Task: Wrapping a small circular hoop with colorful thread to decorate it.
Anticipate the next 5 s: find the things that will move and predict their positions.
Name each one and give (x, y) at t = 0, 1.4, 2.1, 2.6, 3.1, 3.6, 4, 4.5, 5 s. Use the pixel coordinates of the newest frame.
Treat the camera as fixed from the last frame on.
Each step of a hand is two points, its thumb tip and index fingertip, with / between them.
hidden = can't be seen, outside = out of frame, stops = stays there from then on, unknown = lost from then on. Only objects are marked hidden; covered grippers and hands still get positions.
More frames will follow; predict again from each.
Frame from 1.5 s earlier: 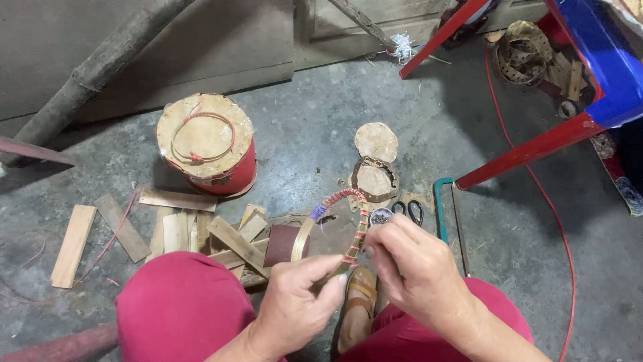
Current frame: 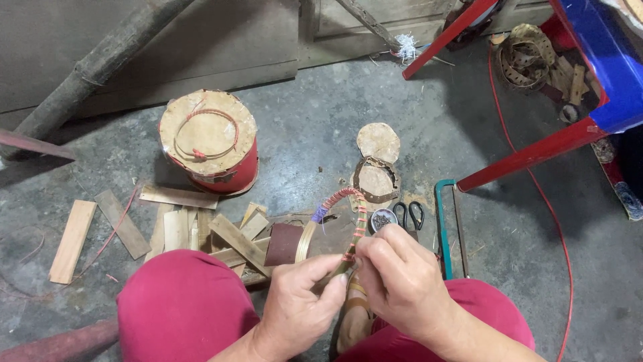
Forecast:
thread-wrapped bamboo hoop: (331, 236) (321, 238) (321, 239) (321, 228) (316, 225) (317, 230) stops
left hand: (339, 274)/(350, 273) (338, 270)/(337, 284) (337, 271)/(330, 286) (342, 265)/(350, 259) (341, 266)/(348, 261) (347, 266)/(351, 262) (348, 266)/(347, 276) (342, 268)/(337, 282) (342, 271)/(342, 282)

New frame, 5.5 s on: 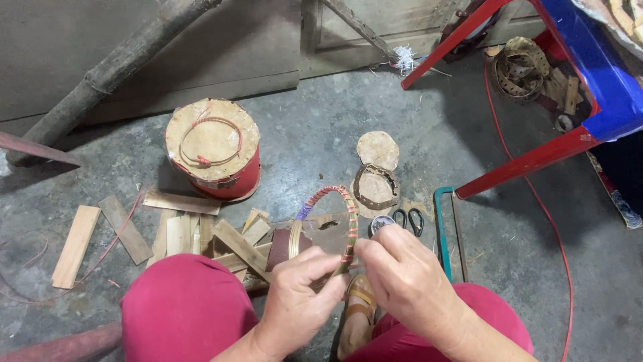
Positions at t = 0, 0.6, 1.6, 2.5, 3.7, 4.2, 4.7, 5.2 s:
left hand: (340, 274)/(342, 282) (344, 272)/(343, 276) (342, 269)/(353, 272) (342, 269)/(348, 270) (350, 271)/(358, 263) (345, 278)/(343, 298) (344, 275)/(344, 295) (345, 274)/(338, 294)
right hand: (370, 248)/(361, 250) (367, 247)/(367, 255) (372, 253)/(362, 259) (366, 253)/(359, 254) (358, 249)/(358, 258) (369, 253)/(358, 254) (356, 252)/(355, 244) (360, 247)/(355, 251)

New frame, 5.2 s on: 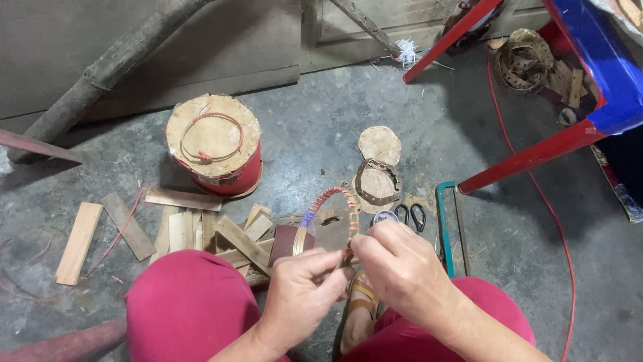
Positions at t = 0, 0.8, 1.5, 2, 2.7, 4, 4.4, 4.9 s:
thread-wrapped bamboo hoop: (327, 236) (308, 220) (345, 256) (344, 275) (352, 286) (341, 277) (340, 267) (305, 226)
left hand: (348, 270)/(342, 290) (337, 242)/(343, 248) (337, 260)/(336, 294) (339, 265)/(330, 297) (350, 294)/(334, 306) (358, 297)/(344, 305) (343, 305)/(329, 312) (255, 202)/(269, 224)
right hand: (364, 243)/(359, 248) (363, 245)/(365, 264) (355, 281)/(350, 261) (345, 293)/(356, 286) (360, 288)/(366, 285) (351, 290)/(367, 297) (348, 309)/(366, 310) (384, 212)/(359, 193)

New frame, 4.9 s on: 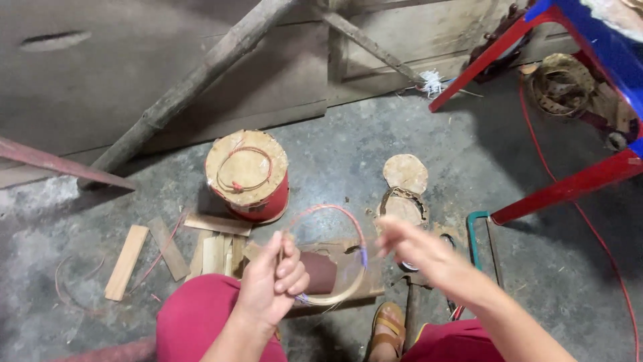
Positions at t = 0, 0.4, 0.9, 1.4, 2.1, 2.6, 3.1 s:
thread-wrapped bamboo hoop: (323, 255) (325, 251) (330, 256) (359, 278) (378, 323) (388, 330) (369, 323)
left hand: (278, 231)/(289, 252) (272, 230)/(294, 226) (339, 283)/(342, 301) (350, 308)/(352, 283) (339, 278)/(340, 287) (350, 282)/(350, 318) (356, 282)/(356, 304)
right hand: (400, 244)/(376, 224) (366, 262)/(366, 273) (380, 260)/(376, 265) (381, 308)/(369, 298) (378, 291)/(361, 262) (392, 264)/(368, 268) (360, 293)/(369, 290)

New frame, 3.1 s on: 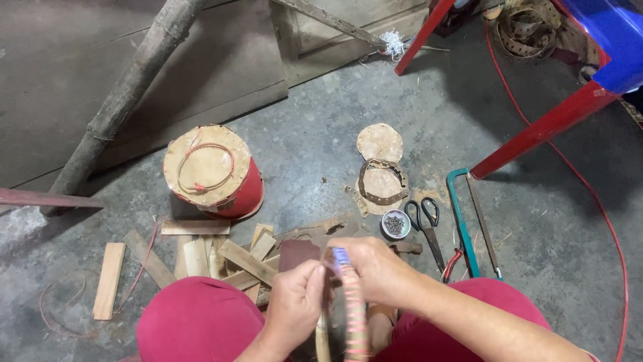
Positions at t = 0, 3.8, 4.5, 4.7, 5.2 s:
thread-wrapped bamboo hoop: (342, 307) (124, 305) (287, 210) (304, 216) (325, 196)
long pink plastic string: (114, 317) (99, 356) (387, 198) (466, 189) (343, 214)
left hand: (324, 268)/(327, 289) (143, 290)/(139, 292) (290, 244)/(287, 242) (251, 185)/(279, 206) (308, 230)/(304, 248)
right hand: (329, 278)/(337, 274) (512, 234)/(499, 223) (346, 191)/(322, 206) (438, 158)/(415, 193) (332, 214)/(309, 199)

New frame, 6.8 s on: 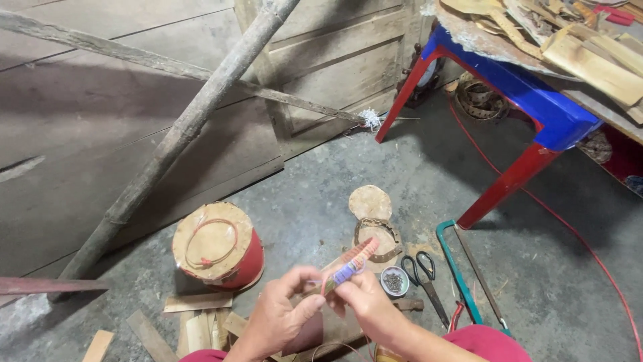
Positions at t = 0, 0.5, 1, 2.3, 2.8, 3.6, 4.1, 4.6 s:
thread-wrapped bamboo hoop: (347, 269) (339, 287) (336, 290) (323, 284) (329, 292) (316, 265) (312, 261) (324, 274)
long pink plastic string: (337, 344) (334, 349) (404, 304) (413, 293) (417, 301) (327, 280) (321, 279) (323, 291)
left hand: (325, 297)/(326, 285) (325, 303)/(321, 280) (320, 293)/(325, 280) (323, 294)/(321, 279) (297, 278)/(306, 266) (302, 280)/(300, 270) (306, 285)/(301, 273) (318, 293)/(316, 273)
right hand: (330, 285)/(324, 296) (332, 290)/(322, 300) (344, 297)/(326, 292) (347, 303)/(338, 308) (353, 306)/(338, 300) (333, 284)/(360, 303) (327, 283)/(349, 317) (323, 286)/(345, 313)

